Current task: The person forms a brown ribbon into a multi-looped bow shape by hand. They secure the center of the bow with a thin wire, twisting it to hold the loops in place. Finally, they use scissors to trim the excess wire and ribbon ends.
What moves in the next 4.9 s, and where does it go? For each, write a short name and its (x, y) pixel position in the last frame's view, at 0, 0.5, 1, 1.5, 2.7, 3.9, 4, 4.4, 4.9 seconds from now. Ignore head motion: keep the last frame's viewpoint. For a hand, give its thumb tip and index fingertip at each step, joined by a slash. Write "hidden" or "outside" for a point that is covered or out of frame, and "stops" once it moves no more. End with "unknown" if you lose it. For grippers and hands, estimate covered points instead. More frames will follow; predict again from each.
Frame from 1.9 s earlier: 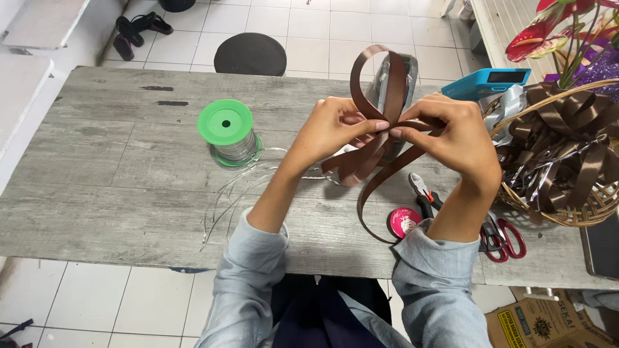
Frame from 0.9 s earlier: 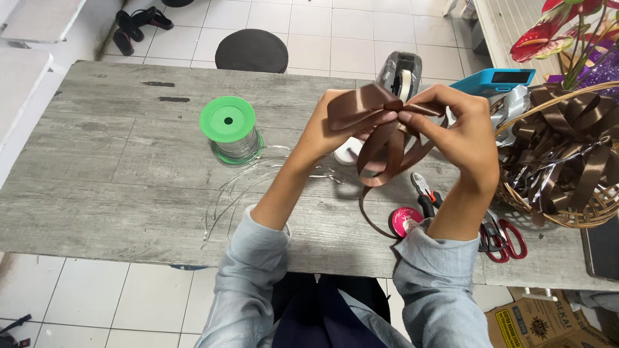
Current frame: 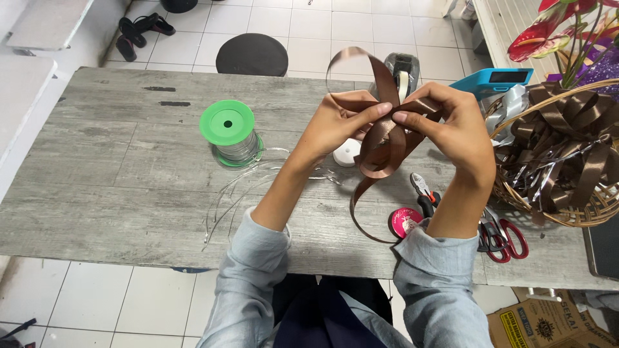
brown satin ribbon bow: (389, 123) (388, 123) (387, 122) (388, 123) (387, 121) (388, 118) (388, 118) (355, 106) (335, 95)
left hand: (387, 107)/(383, 114) (385, 112)/(383, 113) (387, 114)/(381, 113) (391, 115)/(384, 115) (388, 105)/(387, 110) (395, 118)/(381, 111) (392, 116)/(379, 107) (359, 99)/(346, 93) (334, 82)/(321, 87)
right hand: (394, 119)/(400, 107) (393, 117)/(397, 107) (392, 118)/(395, 111) (394, 114)/(397, 106) (390, 116)/(396, 104) (393, 116)/(394, 104) (394, 115)/(394, 103) (422, 136)/(423, 129) (476, 110)/(464, 102)

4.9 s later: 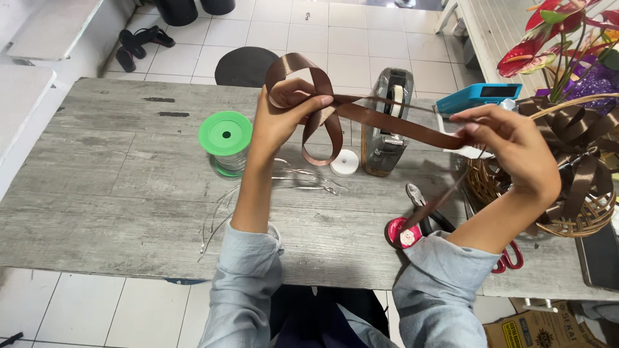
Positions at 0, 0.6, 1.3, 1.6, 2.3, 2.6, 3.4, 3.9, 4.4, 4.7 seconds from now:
brown satin ribbon bow: (331, 109) (391, 151) (383, 147) (386, 144) (384, 142) (382, 141) (384, 140) (379, 145) (381, 143) (374, 142)
left hand: (331, 97)/(318, 102) (391, 148)/(376, 147) (389, 147)/(378, 139) (390, 142)/(382, 137) (386, 137)/(381, 133) (381, 137)/(373, 131) (387, 134)/(379, 130) (384, 144)/(374, 137) (388, 142)/(376, 137) (380, 141)/(365, 138)
right hand: (467, 125)/(455, 118) (430, 84)/(439, 83) (391, 158)/(389, 142) (390, 151)/(392, 141) (388, 143)/(389, 134) (389, 140)/(391, 135) (392, 139)/(391, 131) (390, 144)/(388, 138) (392, 139)/(392, 133) (428, 141)/(425, 111)

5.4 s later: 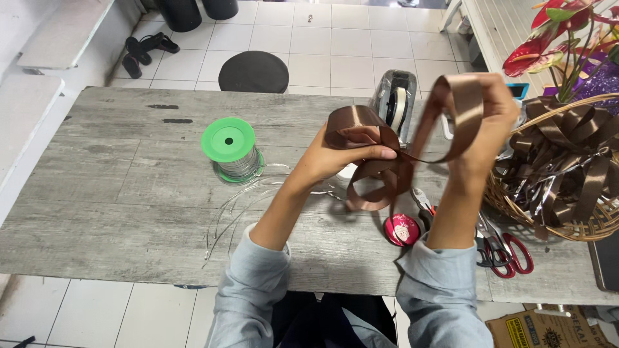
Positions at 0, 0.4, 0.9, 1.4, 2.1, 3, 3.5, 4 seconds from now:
brown satin ribbon bow: (399, 155) (387, 131) (383, 118) (382, 122) (381, 117) stops
left hand: (394, 154)/(383, 151) (385, 131)/(378, 127) (379, 116)/(367, 119) (381, 118)/(373, 118) (384, 115)/(374, 98) (382, 115)/(376, 105) stops
right hand: (446, 87)/(459, 87) (390, 109)/(398, 107) (423, 102)/(399, 99) (383, 118)/(390, 115) (388, 108)/(393, 103) (388, 112)/(393, 105) (383, 114)/(390, 107) (390, 109)/(395, 104)

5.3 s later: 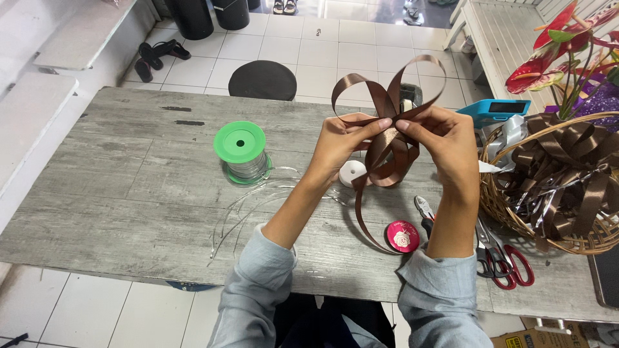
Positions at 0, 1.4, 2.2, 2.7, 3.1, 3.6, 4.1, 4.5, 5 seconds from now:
brown satin ribbon bow: (393, 124) (394, 126) (392, 125) (394, 127) (395, 125) (396, 125) (396, 122) (379, 114) (332, 91)
left hand: (392, 122)/(388, 120) (387, 125)/(381, 125) (388, 125)/(384, 124) (396, 127)/(389, 123) (395, 125)/(389, 119) (392, 127)/(387, 119) (392, 125)/(386, 118) (377, 104)/(362, 100) (326, 87)/(320, 90)
right hand: (395, 124)/(402, 120) (395, 124)/(401, 121) (396, 124)/(402, 128) (394, 127)/(404, 130) (394, 124)/(404, 126) (398, 122)/(406, 120) (402, 115)/(410, 110) (413, 106)/(410, 98) (382, 128)/(382, 115)

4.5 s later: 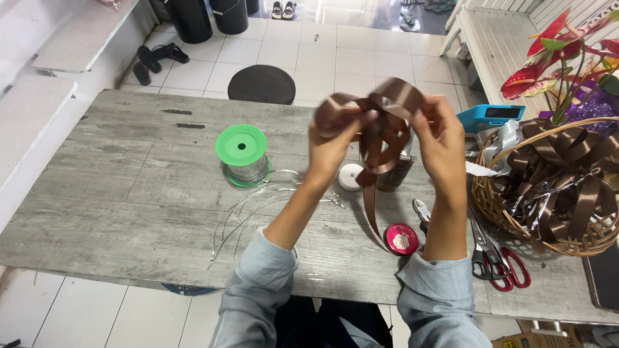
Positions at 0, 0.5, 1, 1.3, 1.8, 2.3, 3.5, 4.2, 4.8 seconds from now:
brown satin ribbon bow: (379, 118) (333, 96) (379, 130) (382, 128) (385, 127) (385, 125) (332, 98) (259, 79) (367, 122)
ribbon spool with pink label: (401, 239) (401, 239) (401, 239) (401, 239) (401, 239) (401, 239) (401, 239) (350, 201) (359, 210)
left hand: (378, 109)/(363, 104) (328, 92)/(322, 94) (379, 131)/(370, 123) (382, 130)/(374, 124) (382, 125)/(377, 122) (380, 121)/(379, 117) (329, 92)/(323, 97) (253, 74)/(254, 86) (373, 116)/(359, 119)
right hand: (412, 111)/(409, 103) (382, 132)/(382, 119) (380, 135)/(391, 126) (383, 129)/(391, 119) (386, 124)/(395, 117) (385, 126)/(395, 119) (350, 172)/(358, 146) (421, 149)/(412, 141) (368, 162)/(365, 157)

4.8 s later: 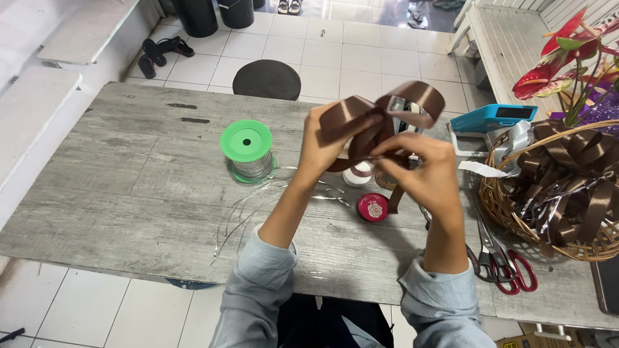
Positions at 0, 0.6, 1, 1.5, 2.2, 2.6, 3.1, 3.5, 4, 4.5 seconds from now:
brown satin ribbon bow: (377, 121) (397, 149) (395, 147) (391, 148) (390, 147) (391, 147) (392, 147) (392, 150) (381, 149) (379, 152)
left hand: (384, 116)/(369, 118) (403, 147)/(391, 136) (396, 139)/(388, 143) (388, 144)/(383, 140) (387, 149)/(382, 141) (388, 147)/(380, 141) (391, 147)/(384, 143) (391, 150)/(380, 143) (383, 150)/(375, 143) (388, 156)/(377, 147)
right hand: (377, 162)/(374, 157) (397, 150)/(410, 137) (393, 151)/(403, 147) (387, 154)/(397, 149) (391, 145)/(402, 141) (390, 147)/(402, 143) (392, 150)/(402, 144) (389, 149)/(398, 145) (381, 151)/(391, 149) (377, 152)/(390, 150)

